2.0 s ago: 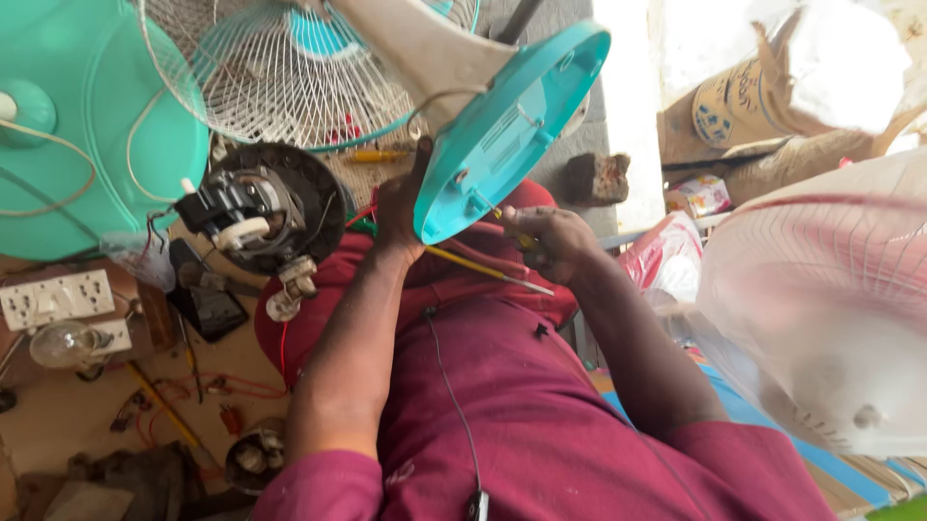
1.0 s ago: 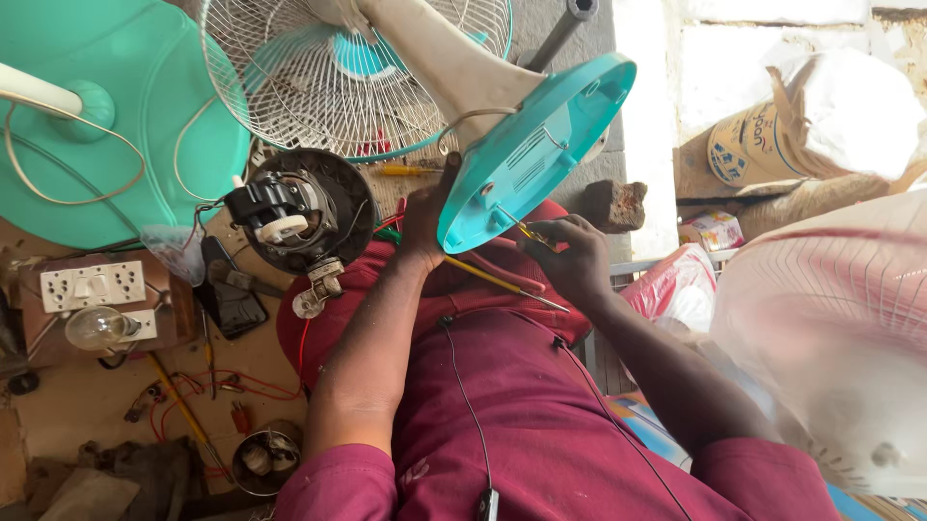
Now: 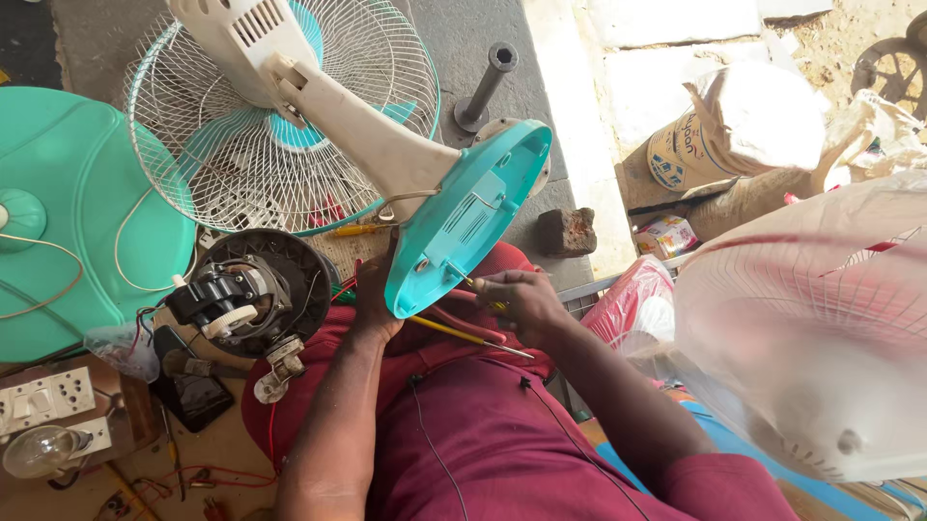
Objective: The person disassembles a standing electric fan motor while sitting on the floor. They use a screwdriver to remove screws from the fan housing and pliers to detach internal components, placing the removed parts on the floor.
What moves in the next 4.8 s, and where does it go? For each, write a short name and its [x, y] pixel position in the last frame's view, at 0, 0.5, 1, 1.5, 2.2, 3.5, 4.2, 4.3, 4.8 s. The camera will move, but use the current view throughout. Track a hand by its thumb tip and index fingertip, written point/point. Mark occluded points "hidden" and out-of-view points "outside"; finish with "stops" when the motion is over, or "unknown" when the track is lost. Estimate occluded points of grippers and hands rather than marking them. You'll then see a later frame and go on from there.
white table fan with teal base: [380, 149] [371, 140] [398, 151] [402, 155] [384, 146] stops
small yellow-handled screwdriver: [475, 287] [475, 283] [491, 279] [506, 254] [499, 238] [515, 215] [508, 224] [504, 217] [500, 219]
left hand: [391, 240]/[418, 253] [397, 237]/[419, 247] [370, 236]/[379, 207] [457, 239]/[421, 186] [454, 221]/[433, 207] [459, 201]/[458, 179] [458, 204]/[453, 187] stops
right hand: [484, 287]/[482, 293] [478, 293]/[481, 283] [508, 289]/[502, 282] [505, 276]/[512, 248] [515, 258]/[519, 239] [524, 217]/[524, 237] [506, 238]/[510, 214] [512, 225]/[516, 215] [507, 220]/[513, 214]

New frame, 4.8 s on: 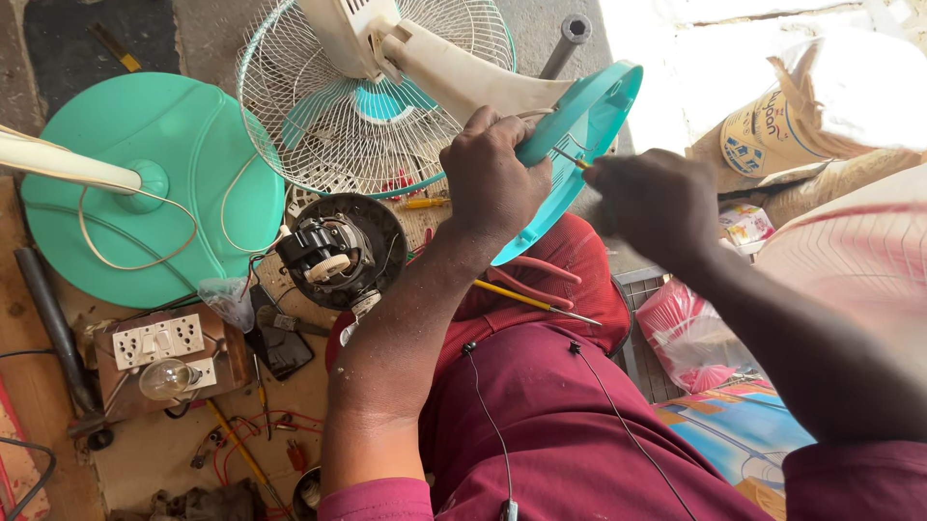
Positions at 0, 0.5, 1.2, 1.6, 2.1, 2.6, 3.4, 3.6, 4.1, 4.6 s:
white table fan with teal base: [461, 84] [458, 85] [466, 82] [451, 82] [455, 95] [466, 91] [462, 93] [461, 97] [440, 91] [440, 89]
small yellow-handled screwdriver: [582, 165] [583, 164] [573, 175] [568, 170] [558, 171] [612, 183] [608, 176] [607, 179] [607, 182] [608, 175]
left hand: [538, 154]/[534, 130] [537, 155]/[531, 134] [534, 153]/[532, 128] [518, 159]/[516, 133] [513, 165]/[509, 136] [507, 173]/[490, 158] [504, 177]/[489, 158] [505, 176]/[492, 153] [499, 176]/[488, 149] [501, 185]/[495, 143]
right hand: [591, 166]/[596, 161] [584, 185]/[585, 168] [582, 173]/[588, 161] [584, 179]/[577, 165] [575, 176]/[576, 195] [624, 197]/[621, 178] [613, 196]/[615, 179] [613, 191]/[613, 175] [608, 189]/[607, 174] [612, 184]/[618, 167]

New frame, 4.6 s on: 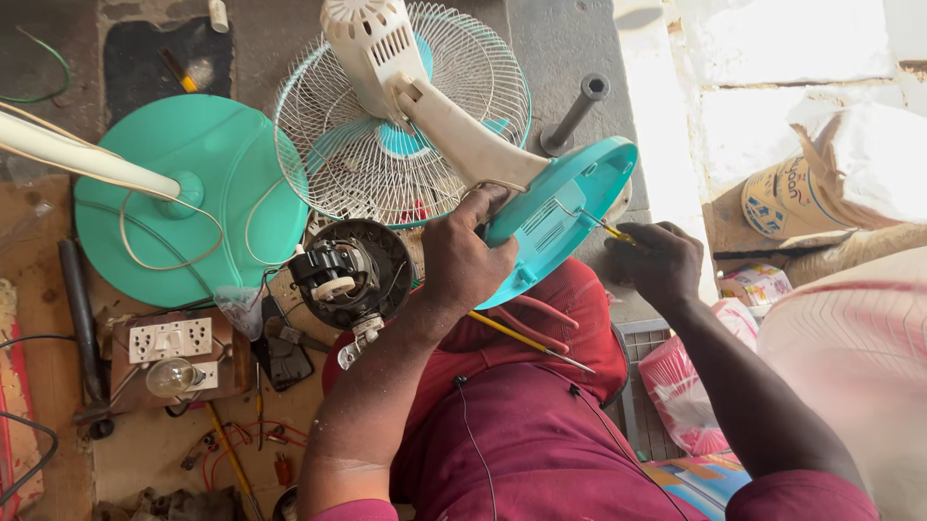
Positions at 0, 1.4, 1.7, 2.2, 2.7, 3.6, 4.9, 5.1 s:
white table fan with teal base: [461, 142] [477, 157] [464, 157] [473, 153] [476, 161] [484, 162] [444, 117] [445, 118]
small yellow-handled screwdriver: [614, 232] [607, 235] [604, 239] [608, 236] [606, 231] [618, 238] [580, 240] [554, 241]
left hand: [508, 232]/[506, 194] [506, 235]/[509, 198] [503, 234]/[506, 194] [505, 238]/[512, 198] [501, 239]/[511, 206] [503, 243]/[511, 197] [500, 200]/[501, 149] [503, 182]/[505, 139]
right hand: [617, 241]/[624, 224] [617, 220]/[609, 238] [603, 250]/[611, 233] [619, 226]/[610, 237] [613, 237]/[611, 236] [621, 229]/[616, 239] [559, 253]/[557, 225] [535, 245]/[540, 187]

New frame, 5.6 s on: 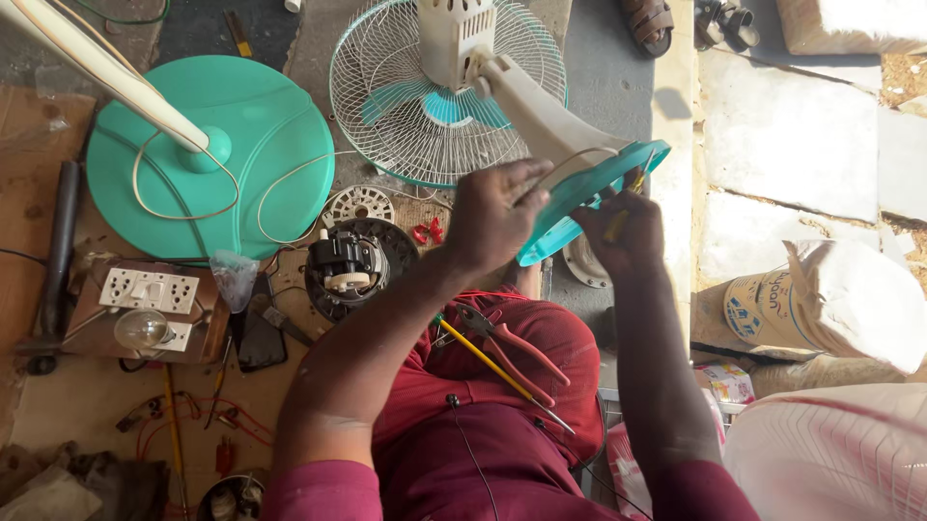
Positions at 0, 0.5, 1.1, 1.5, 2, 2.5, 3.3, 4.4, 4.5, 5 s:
white table fan with teal base: [533, 116] [570, 124] [594, 141] [512, 82] [520, 77] [531, 101] stops
small yellow-handled screwdriver: [629, 200] [668, 198] [668, 164] [558, 120] [571, 116] [522, 242] [507, 231] stops
left hand: [546, 192]/[549, 161] [301, 254]/[286, 223] [314, 284]/[302, 262] [315, 320]/[304, 300] [299, 320]/[283, 302] [331, 327]/[315, 307] [338, 319]/[325, 306] [387, 337]/[374, 330] [394, 335]/[381, 329] [410, 336]/[390, 328]
right hand: [613, 203]/[620, 165] [652, 184]/[663, 163] [630, 162]/[659, 113] [539, 127]/[558, 89] [557, 118]/[570, 74] [521, 225]/[516, 227] [501, 298]/[494, 274] [405, 279]/[405, 275] [402, 286]/[400, 278] [423, 273]/[421, 267]

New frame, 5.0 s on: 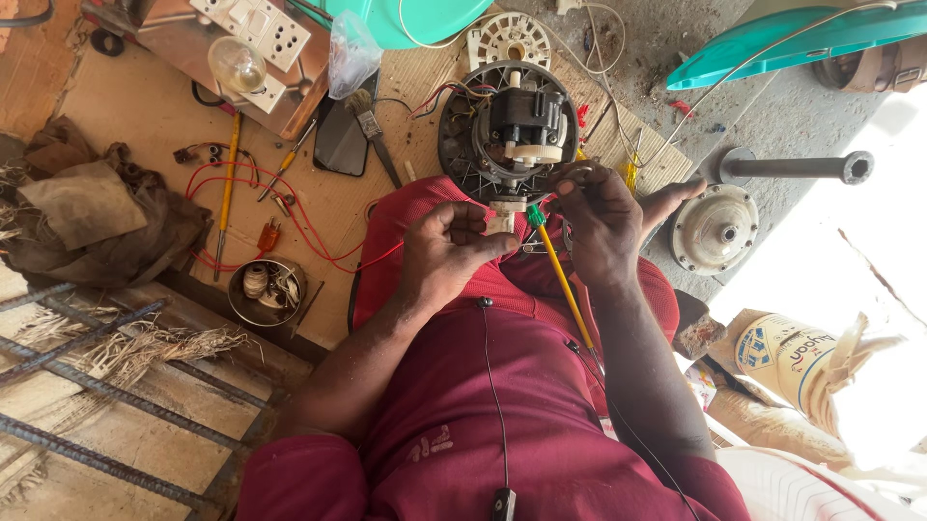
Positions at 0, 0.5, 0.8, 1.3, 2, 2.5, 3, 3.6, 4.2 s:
black fan motor with white gear and bracket: [524, 130] [528, 134] [527, 133] [532, 133] [543, 133] [563, 127] [555, 136] stops
left hand: [509, 245]/[489, 219] [524, 245]/[528, 227] [511, 241]/[522, 228] [518, 244]/[524, 225] [491, 230]/[521, 221] [470, 238]/[475, 220] [409, 214]/[405, 195] [315, 186]/[305, 175] [96, 62]/[87, 88]
right hand: [567, 186]/[568, 178] [541, 198]/[541, 181] [540, 191]/[545, 175] [543, 184]/[552, 176] [535, 191]/[544, 185] [544, 197]/[562, 183] [683, 232]/[686, 224] [625, 252]/[625, 233] [594, 281]/[602, 256]

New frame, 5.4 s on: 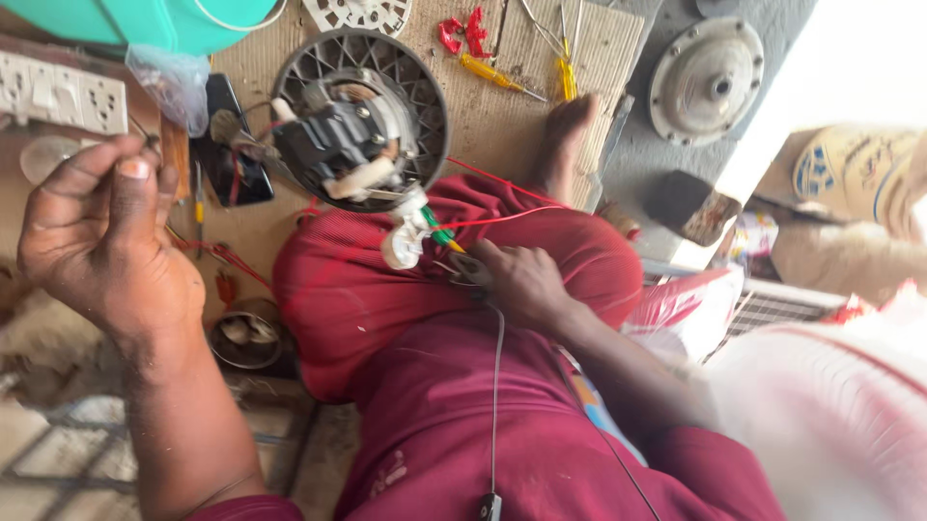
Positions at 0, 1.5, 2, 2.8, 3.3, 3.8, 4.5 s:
black fan motor with white gear and bracket: [345, 145] [353, 150] [230, 183] [348, 137] [352, 146] stops
red-handled pliers: [485, 281] [510, 285] [496, 283] [460, 288] [459, 251] [437, 223] [456, 256]
left hand: [136, 154]/[108, 147] [410, 198]/[327, 108] [274, 242]/[138, 151] [433, 174]/[241, 69] [176, 193]/[173, 189] [187, 180]/[188, 178] [189, 267]/[190, 266]
right hand: [482, 286]/[483, 252] [509, 269]/[501, 245] [502, 273]/[496, 245] [479, 250]/[476, 223] [484, 229]/[487, 203] [468, 213]/[467, 192] [532, 206]/[528, 192]

